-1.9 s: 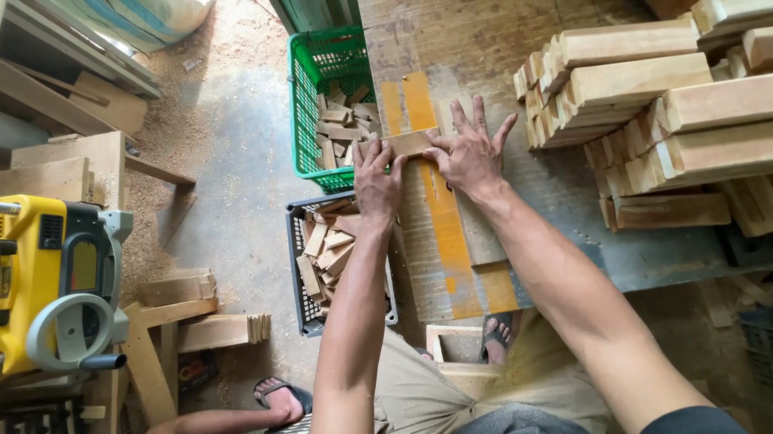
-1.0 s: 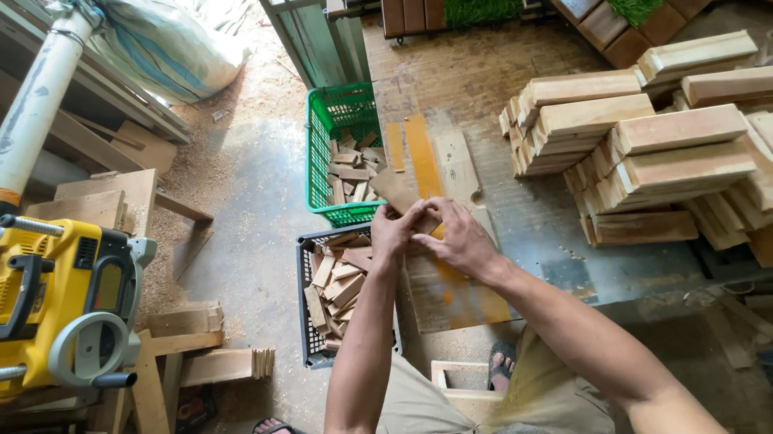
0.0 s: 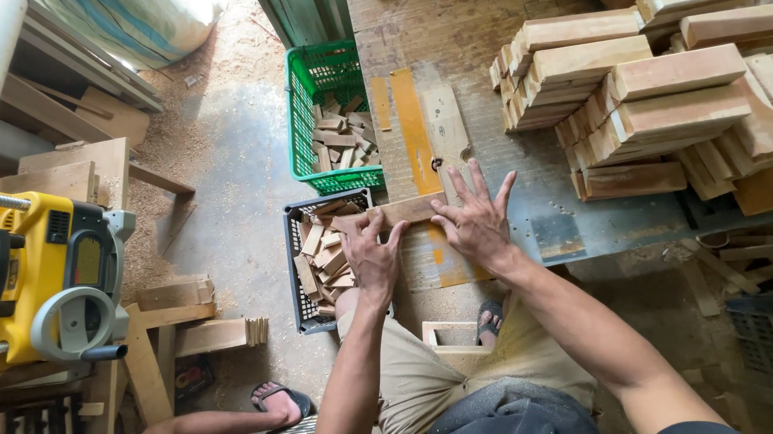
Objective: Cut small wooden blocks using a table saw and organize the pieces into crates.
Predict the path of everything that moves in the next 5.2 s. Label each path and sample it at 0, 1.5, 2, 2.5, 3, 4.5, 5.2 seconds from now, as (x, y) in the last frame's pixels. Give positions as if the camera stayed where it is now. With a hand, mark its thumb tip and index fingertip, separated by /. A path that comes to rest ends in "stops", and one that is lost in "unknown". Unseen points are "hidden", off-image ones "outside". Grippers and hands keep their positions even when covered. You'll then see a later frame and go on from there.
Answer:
light brown wooden block: (399, 213) (403, 147) (405, 193) (319, 102) hidden hidden hidden
reddish tan wooden block: (634, 178) (634, 178) (634, 178) (634, 178) (634, 178) (413, 222) (432, 189)
left hand: (407, 222)/(381, 210) (362, 147)/(366, 139) (376, 195)/(373, 189) (338, 140)/(336, 149) (541, 217)/(524, 190) (396, 212)/(382, 206) (428, 205)/(409, 186)
right hand: (430, 214)/(436, 206) (442, 126)/(432, 113) (466, 168)/(458, 146) (511, 224)/(503, 200) (627, 213)/(644, 194) (445, 229)/(446, 208) (444, 199)/(449, 189)

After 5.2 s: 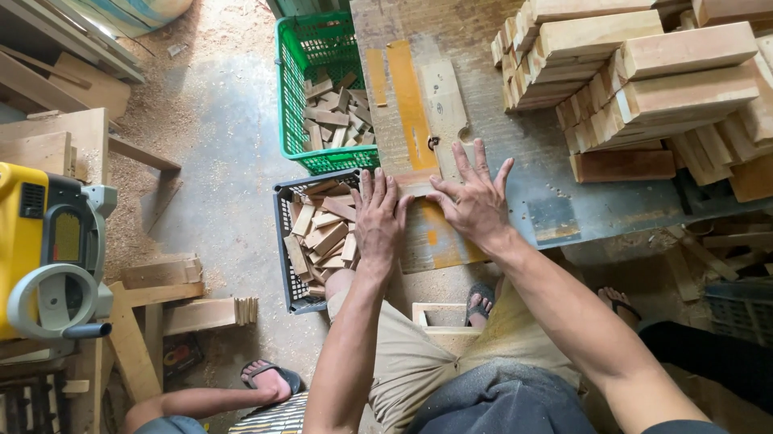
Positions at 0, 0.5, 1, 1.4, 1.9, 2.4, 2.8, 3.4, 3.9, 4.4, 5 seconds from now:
reddish tan wooden block: (413, 184) (409, 154) (405, 122) (405, 97) (399, 108) (422, 224) (422, 230) (409, 172) (400, 123) (396, 88) (412, 98)
left hand: (412, 196)/(393, 176) (408, 168)/(389, 148) (404, 138)/(384, 121) (402, 113)/(391, 98) (411, 119)/(395, 123) (412, 228)/(378, 207) (425, 243)/(389, 221) (414, 189)/(378, 173) (408, 141)/(370, 126) (401, 103)/(366, 92) (395, 114)/(390, 105)
right hand: (428, 192)/(434, 181) (425, 163)/(426, 154) (421, 135)/(420, 125) (421, 109)/(417, 100) (438, 150)/(437, 123) (444, 235)/(443, 210) (438, 243)/(439, 220) (429, 184)/(430, 170) (422, 137)/(420, 123) (418, 101)/(412, 88) (444, 99)/(435, 84)

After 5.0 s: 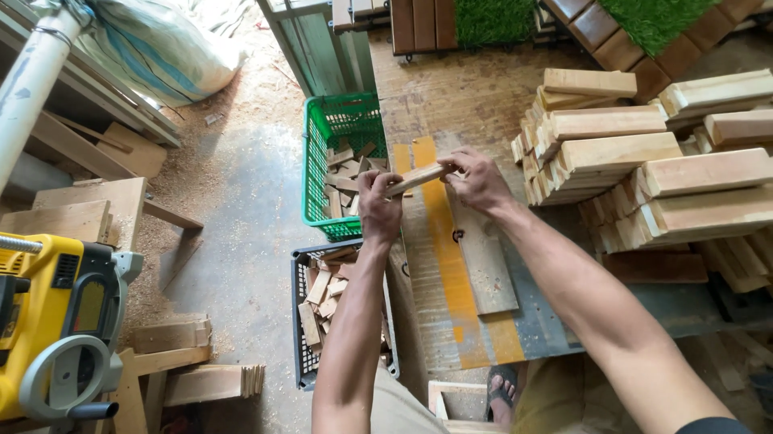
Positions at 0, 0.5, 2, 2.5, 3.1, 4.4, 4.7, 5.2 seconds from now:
reddish tan wooden block: (418, 177) (429, 225) hidden hidden hidden hidden hidden hidden
pinkish tan wooden block: (717, 211) (717, 211) (654, 223) (468, 257) (423, 297) (409, 237) (406, 212) (410, 185)
left hand: (403, 187)/(399, 180) (420, 249)/(375, 198) (628, 264)/(583, 205) (432, 263)/(407, 238) (397, 287)/(387, 279) (406, 248)/(382, 233) (404, 226)/(382, 211) (401, 196)/(387, 182)
right hand: (448, 176)/(440, 163) (465, 226)/(467, 192) (651, 234)/(678, 209) (494, 264)/(499, 248) (447, 287)/(450, 274) (428, 238)/(435, 229) (426, 216)/(432, 208) (426, 187)/(426, 179)

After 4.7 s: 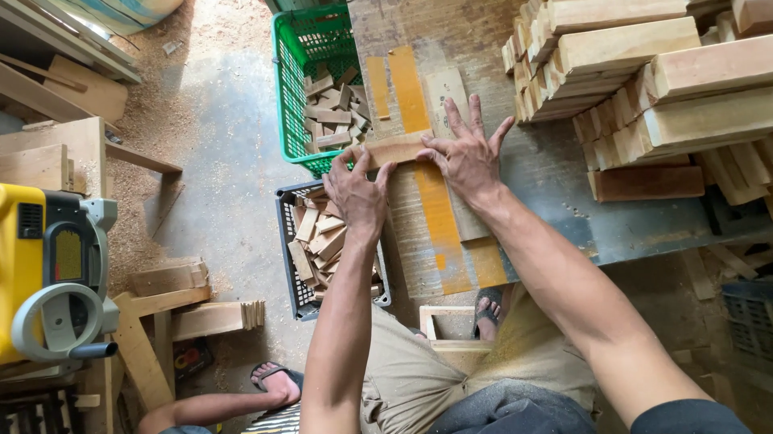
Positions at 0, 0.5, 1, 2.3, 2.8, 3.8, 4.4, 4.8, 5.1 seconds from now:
pinkish tan wooden block: (394, 149) (398, 116) (408, 119) (423, 225) (417, 188) (408, 110) (422, 169) (434, 204) (430, 207)
left hand: (393, 164)/(367, 148) (389, 129)/(371, 112) (393, 140)/(396, 126) (411, 246)/(414, 223) (401, 209)/(407, 183) (390, 126)/(396, 103) (420, 162)/(437, 162) (431, 199)/(446, 199) (414, 195)/(431, 193)
right hand: (419, 152)/(424, 141) (417, 117)/(417, 106) (432, 137)/(423, 120) (437, 237)/(435, 218) (425, 197)/(429, 180) (412, 117)/(415, 104) (444, 151)/(438, 123) (454, 172)/(455, 158) (463, 165)/(459, 153)

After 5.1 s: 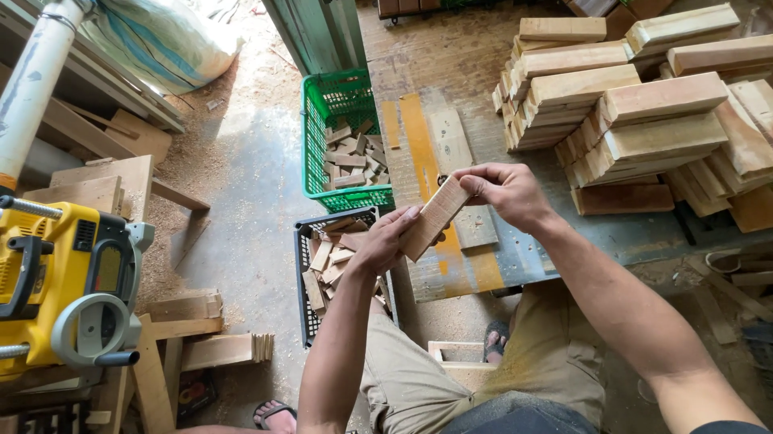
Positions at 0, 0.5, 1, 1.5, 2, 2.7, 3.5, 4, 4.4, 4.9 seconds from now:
pinkish tan wooden block: (434, 218) (366, 145) hidden hidden hidden hidden hidden hidden hidden hidden
pale yellowish wooden block: (667, 137) (667, 137) (667, 137) (659, 149) (448, 215) (431, 221) (424, 182) (421, 154) (416, 132) (422, 127)
left hand: (419, 208)/(434, 208) (353, 149)/(357, 142) (517, 175)/(512, 161) (625, 193)/(592, 142) (428, 242)/(403, 217) (426, 246)/(401, 230) (423, 202)/(406, 193) (421, 171)/(401, 164) (417, 147)/(397, 140) (413, 150)/(412, 123)
right hand: (461, 180)/(458, 172) (465, 199)/(460, 182) (606, 190)/(608, 176) (652, 176)/(678, 149) (461, 228)/(465, 214) (446, 235)/(453, 222) (437, 196)/(445, 178) (436, 166)/(440, 149) (431, 144)/(434, 128) (435, 138)/(435, 120)

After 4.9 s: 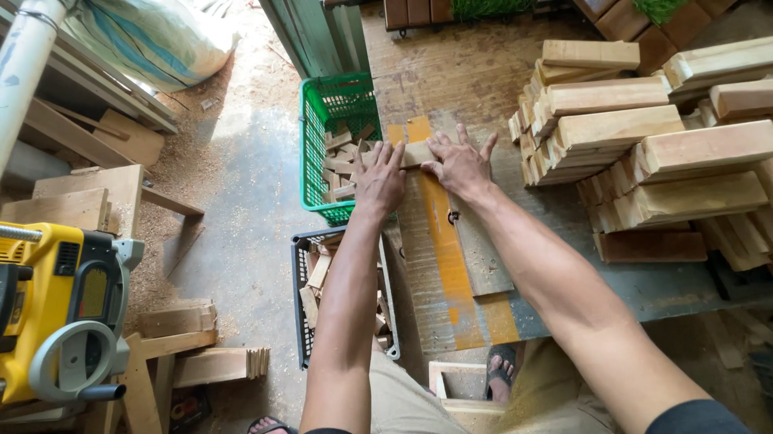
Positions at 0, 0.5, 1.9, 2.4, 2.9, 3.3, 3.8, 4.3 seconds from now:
pale yellowish wooden block: (412, 154) (415, 226) (407, 221) (404, 190) (402, 171) (406, 176) (427, 241) (342, 191)
left hand: (403, 173)/(402, 145) (438, 225)/(420, 216) (408, 229)/(376, 213) (403, 198)/(373, 184) (402, 179)/(372, 164) (409, 191)/(381, 168) (398, 239)/(393, 223) (325, 198)/(336, 202)
right hand: (426, 164)/(427, 143) (424, 262)/(430, 212) (425, 228)/(433, 206) (423, 196)/(428, 176) (421, 176)/(423, 157) (426, 179)/(426, 160) (467, 235)/(459, 205) (490, 274)/(479, 245)

